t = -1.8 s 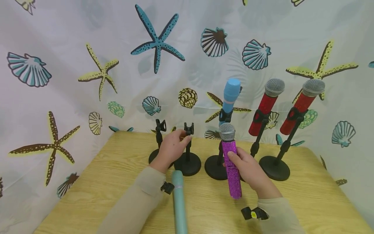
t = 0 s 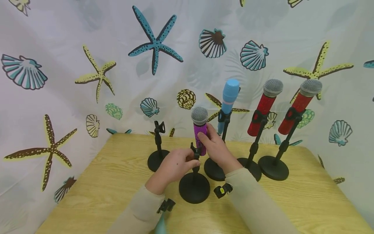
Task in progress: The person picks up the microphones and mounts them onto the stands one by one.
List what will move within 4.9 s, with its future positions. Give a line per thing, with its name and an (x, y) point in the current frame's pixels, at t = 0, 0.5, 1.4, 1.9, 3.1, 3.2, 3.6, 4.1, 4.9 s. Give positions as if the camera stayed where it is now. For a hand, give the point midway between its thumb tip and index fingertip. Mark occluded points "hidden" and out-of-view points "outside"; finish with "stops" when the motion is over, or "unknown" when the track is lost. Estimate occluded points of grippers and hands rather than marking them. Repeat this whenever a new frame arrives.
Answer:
purple glitter microphone: (200, 132) (197, 133) (199, 132) (197, 132) (198, 138) stops
right hand: (200, 126) (194, 130) (192, 132) (191, 133) (189, 142) (189, 142) (190, 141) (202, 158) (199, 189)

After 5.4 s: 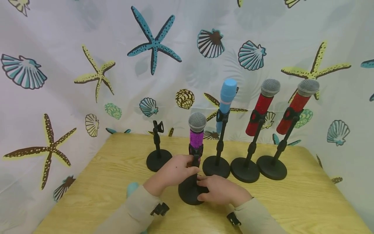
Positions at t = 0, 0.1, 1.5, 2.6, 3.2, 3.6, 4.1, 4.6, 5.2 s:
purple glitter microphone: (196, 139) (196, 139) (196, 139) (196, 131) (196, 121) stops
left hand: (199, 164) (199, 164) (198, 165) (199, 152) (200, 144) stops
right hand: (198, 187) (197, 187) (198, 182) (195, 163) stops

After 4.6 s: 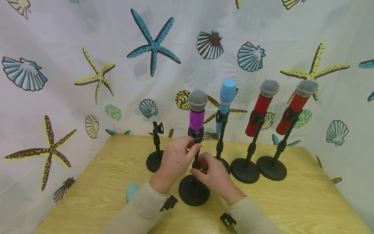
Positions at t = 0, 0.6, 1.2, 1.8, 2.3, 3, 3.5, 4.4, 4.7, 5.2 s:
purple glitter microphone: (197, 121) (197, 121) (197, 122) (196, 121) (196, 121) (191, 109) (191, 108) (190, 104) stops
mint green microphone: (132, 192) (132, 192) (132, 192) (132, 192) (132, 192) (132, 192) (132, 192) (132, 192) (132, 192) (126, 222)
black microphone stand: (195, 174) (195, 174) (195, 174) (195, 170) (195, 168) (189, 153) (188, 151) (188, 147) (187, 144) (187, 144)
left hand: (199, 144) (199, 145) (200, 146) (189, 169) (190, 198) (185, 174) (185, 169) (180, 150) (162, 139) (123, 138)
right hand: (194, 163) (195, 164) (195, 165) (201, 182) (201, 195) (195, 177) (194, 174) (185, 173) (167, 184) (136, 209)

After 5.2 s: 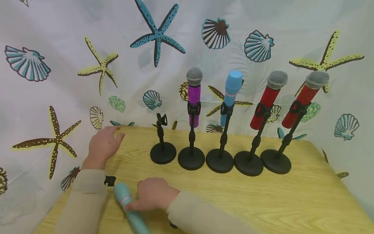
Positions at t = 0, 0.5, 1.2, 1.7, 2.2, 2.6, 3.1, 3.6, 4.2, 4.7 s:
mint green microphone: (131, 211) (147, 201) (169, 152) (176, 144) (175, 142) (170, 136) (167, 121) (162, 121) (158, 126) (160, 127)
black microphone stand: (161, 138) (161, 138) (161, 138) (161, 137) (160, 141) (160, 148) (162, 158) (163, 161) stops
left hand: (127, 131) (128, 133) (153, 126) (164, 125) (164, 132) (163, 140) (166, 150) (168, 153) stops
right hand: (140, 199) (146, 194) (169, 150) (177, 141) (176, 138) (174, 133) (170, 120) (163, 121) (160, 127) (167, 131)

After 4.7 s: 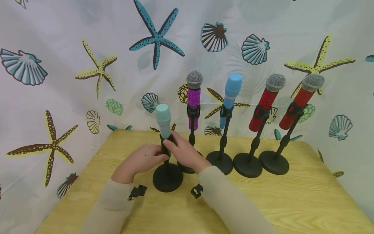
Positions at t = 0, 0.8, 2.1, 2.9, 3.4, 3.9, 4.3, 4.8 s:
right hand: (168, 133) (171, 176) (173, 178) unknown

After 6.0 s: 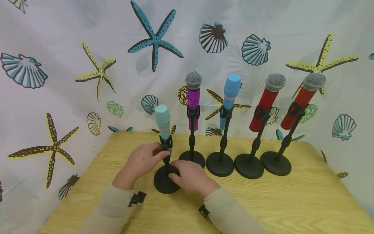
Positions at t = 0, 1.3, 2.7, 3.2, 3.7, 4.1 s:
mint green microphone: (165, 131) (161, 117) stops
black microphone stand: (167, 165) (166, 159) stops
left hand: (168, 152) (166, 139) stops
right hand: (171, 167) (166, 153) stops

